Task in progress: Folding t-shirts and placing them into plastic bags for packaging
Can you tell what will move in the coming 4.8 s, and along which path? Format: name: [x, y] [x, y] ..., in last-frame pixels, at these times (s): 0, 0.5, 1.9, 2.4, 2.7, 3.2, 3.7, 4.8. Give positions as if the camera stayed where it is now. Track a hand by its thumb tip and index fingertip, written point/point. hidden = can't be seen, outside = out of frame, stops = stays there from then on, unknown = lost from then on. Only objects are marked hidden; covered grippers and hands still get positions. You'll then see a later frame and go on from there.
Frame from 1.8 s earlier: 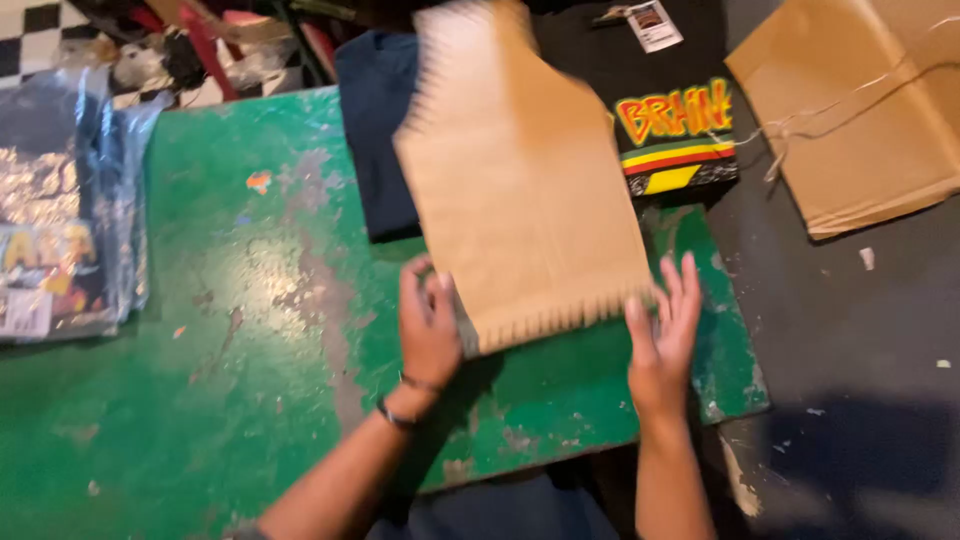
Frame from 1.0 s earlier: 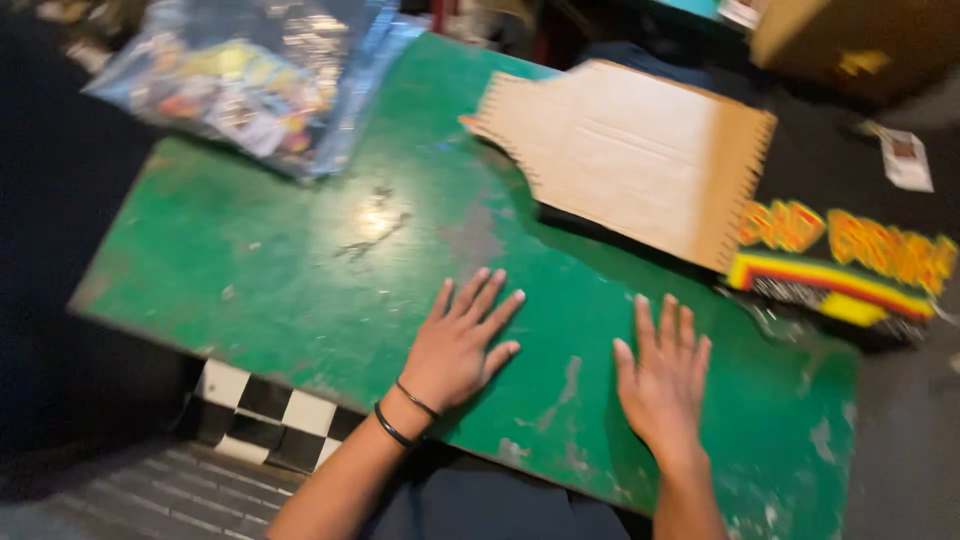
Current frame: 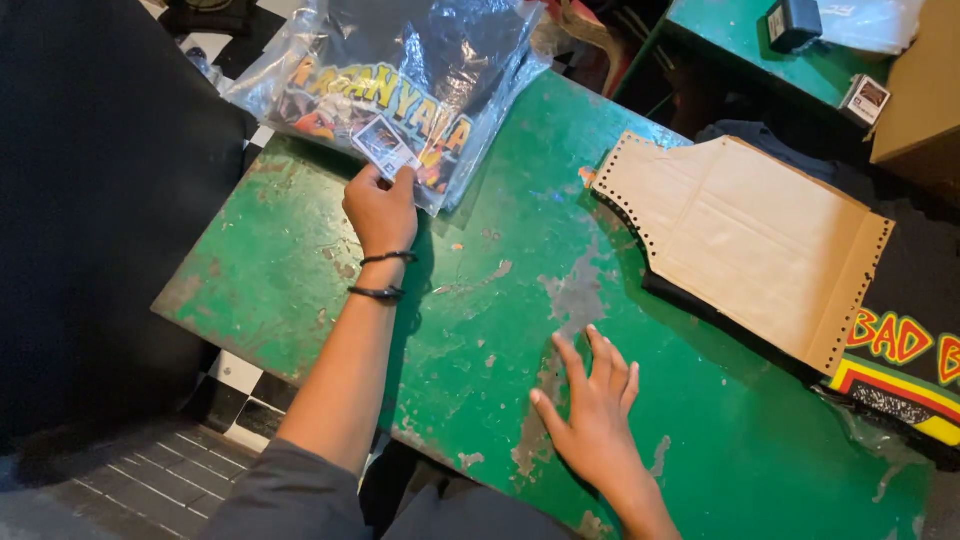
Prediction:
bagged Rasanyala t-shirt: [408, 78] [462, 238] [464, 359] [487, 344] [467, 354] [445, 323] [484, 349] [459, 342]
black t-shirt with white face print: hidden hidden hidden hidden hidden [576, 308] [609, 355] [597, 348]
left hand: [406, 171]/[397, 197] [524, 380]/[510, 398] [484, 320]/[478, 261] [586, 467]/[593, 375] [561, 455]/[579, 371] [488, 375]/[482, 337] [477, 333]/[462, 285] [356, 300]/[353, 276]
right hand: [533, 394]/[553, 340] [559, 298]/[567, 272] unknown

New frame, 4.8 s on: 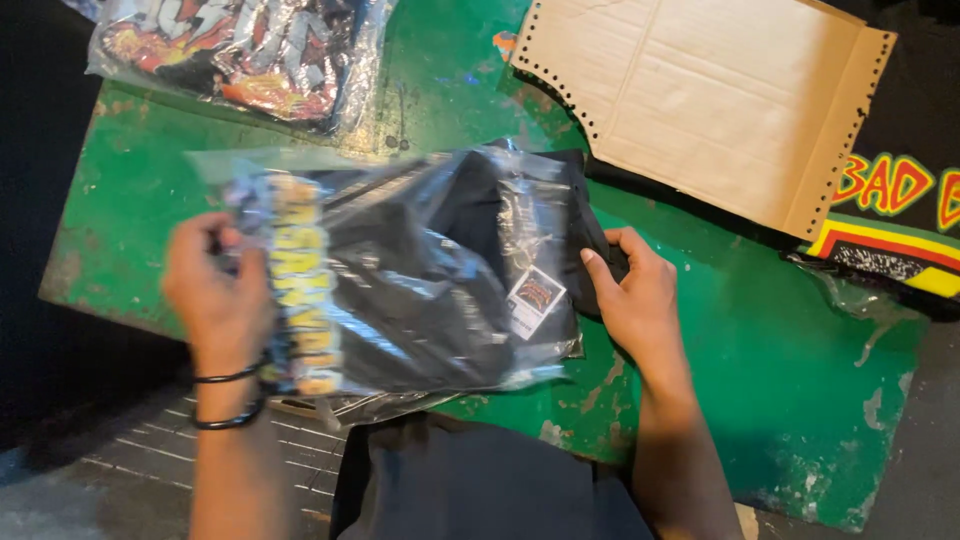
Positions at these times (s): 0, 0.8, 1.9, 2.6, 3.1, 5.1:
bagged Rasanyala t-shirt: [390, 273] [298, 256] [323, 260] [332, 257] stops
black t-shirt with white face print: [533, 255] [517, 289] [627, 334] [656, 334] [702, 337] [808, 374]
clear plastic bag: hidden [500, 294] [570, 323] [565, 308] [587, 301] [584, 299]
left hand: [243, 248]/[227, 222] [464, 289]/[456, 230] [494, 240]/[497, 225] [496, 193]/[496, 196] [573, 296]/[603, 216] unknown
right hand: [590, 256]/[594, 248] [572, 303]/[591, 310] [746, 368]/[776, 357] [764, 370]/[797, 367] [747, 358]/[841, 340] [733, 361]/[797, 331]

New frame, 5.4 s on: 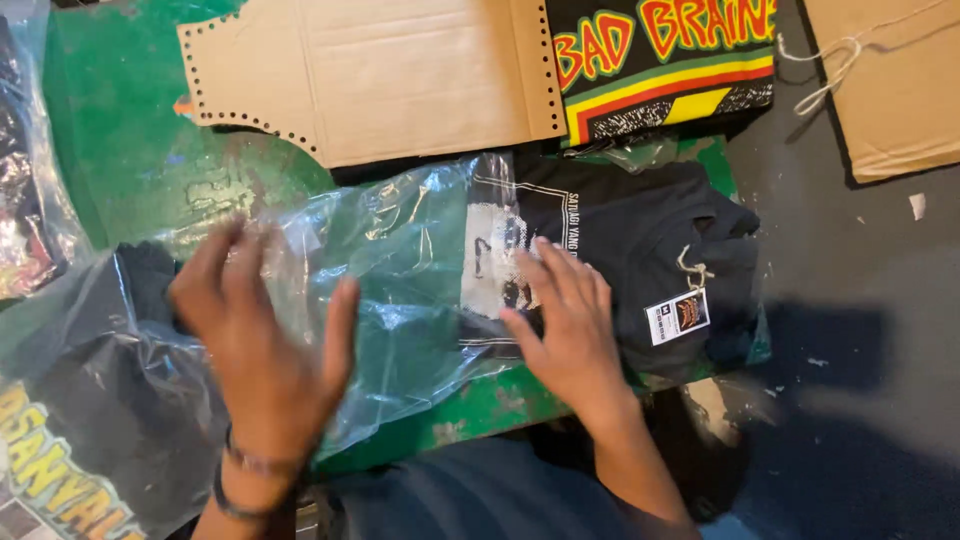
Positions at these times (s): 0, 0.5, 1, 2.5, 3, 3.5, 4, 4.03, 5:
black t-shirt with white face print: [607, 270] [602, 263] [622, 266] [556, 291] [575, 283] [608, 284] [611, 273] stops
clear plastic bag: [382, 300] [323, 298] [327, 279] [311, 280] [311, 280] [311, 280] [293, 295] [288, 303] [246, 340]
left hand: [352, 304]/[275, 248] [216, 300]/[160, 250] [412, 306]/[390, 239] [464, 285]/[456, 216] [481, 279]/[450, 202] [331, 322]/[316, 289] [165, 289]/[114, 253] [158, 288]/[107, 254] [58, 355]/[50, 346]
right hand: [507, 309]/[520, 252] [521, 308]/[546, 246] [537, 276]/[539, 262] [574, 303]/[660, 249] [667, 297]/[706, 251] [549, 301]/[586, 253] [431, 314]/[437, 308] [441, 309]/[444, 303] [453, 338]/[445, 298]

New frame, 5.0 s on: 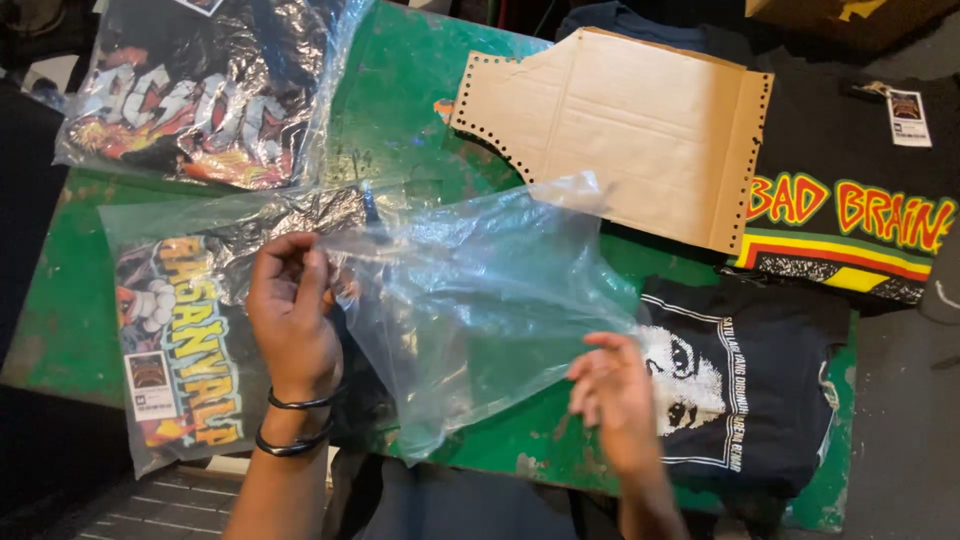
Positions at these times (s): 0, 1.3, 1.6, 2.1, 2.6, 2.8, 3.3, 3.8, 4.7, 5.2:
clear plastic bag: [480, 307] [528, 236] [572, 303] [568, 307] [600, 313] [623, 380] [584, 339] [593, 322] stops
left hand: [315, 254]/[312, 244] [410, 274]/[380, 182] [495, 271]/[510, 248] [502, 271]/[506, 246] [475, 292]/[481, 296] [454, 306]/[461, 320] [442, 241]/[472, 214] [498, 253]/[470, 194] [587, 321]/[568, 246] [587, 316]/[565, 245]
right hand: [594, 379]/[596, 342] [560, 235]/[583, 210] [595, 284]/[629, 208] [647, 312]/[669, 279] [660, 375]/[695, 346] [708, 413]/[710, 408] [698, 323]/[710, 343] [682, 324]/[696, 288] [603, 310]/[633, 257] [601, 309]/[631, 257]

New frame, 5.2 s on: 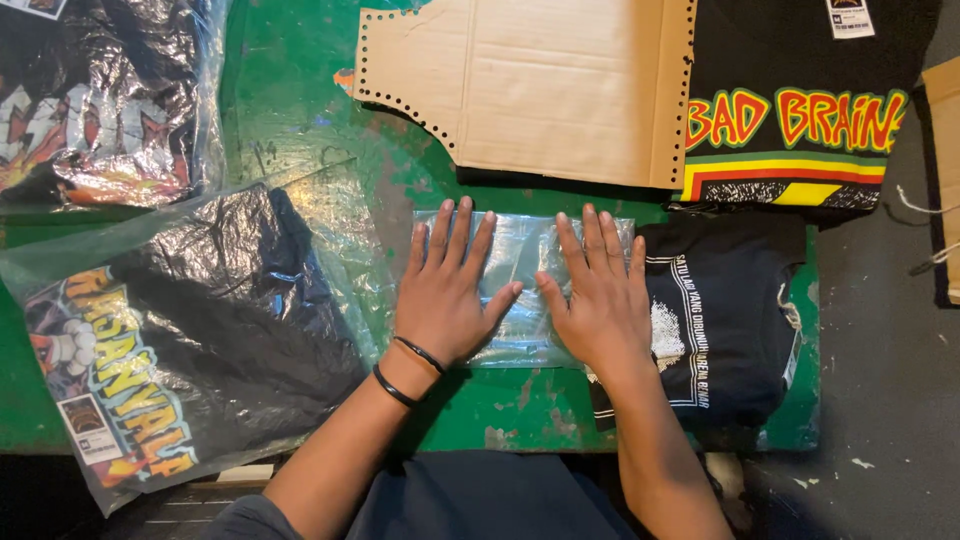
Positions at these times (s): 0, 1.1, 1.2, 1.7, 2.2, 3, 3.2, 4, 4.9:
clear plastic bag: [522, 289] [522, 304] [521, 280] [484, 309] [497, 337] [495, 308] [496, 309] [511, 312] [501, 306]
left hand: [522, 285]/[490, 214] [447, 266]/[446, 244] [434, 244]/[425, 242] [413, 324]/[404, 300] [468, 384]/[487, 308] [443, 348]/[447, 280] [464, 345]/[454, 267] [508, 299]/[494, 238] [501, 293]/[476, 231]
right hand: [538, 275]/[561, 215] [596, 266]/[608, 245] [602, 255]/[614, 236] [560, 331]/[561, 324] [579, 350]/[573, 350] [578, 344]/[565, 343] [576, 345]/[564, 343] [532, 293]/[552, 240] [522, 295]/[544, 243]

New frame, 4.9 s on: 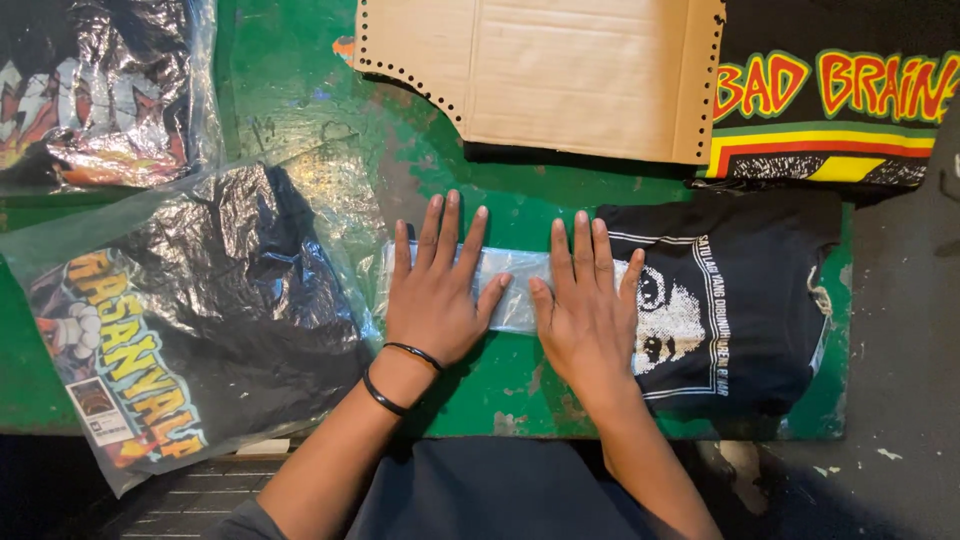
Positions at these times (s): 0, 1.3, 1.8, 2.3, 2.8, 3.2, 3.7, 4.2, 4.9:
clear plastic bag: [510, 289] [825, 157] [853, 103] [894, 81] outside outside outside outside outside
left hand: [509, 277]/[484, 210] [796, 171]/[795, 63] [842, 118]/[839, 35] [861, 128]/[862, 95] [888, 134]/[905, 86] [882, 141]/[904, 84] [866, 154]/[892, 95] [881, 130]/[917, 68] [549, 414]/[569, 382]
right hand: [532, 278]/[556, 223] [851, 209]/[835, 228] [854, 192]/[884, 172] [854, 214]/[906, 179] [887, 183]/outside [865, 194]/[936, 188] [872, 195]/[914, 191] [855, 178]/[843, 185] [708, 217]/[715, 197]

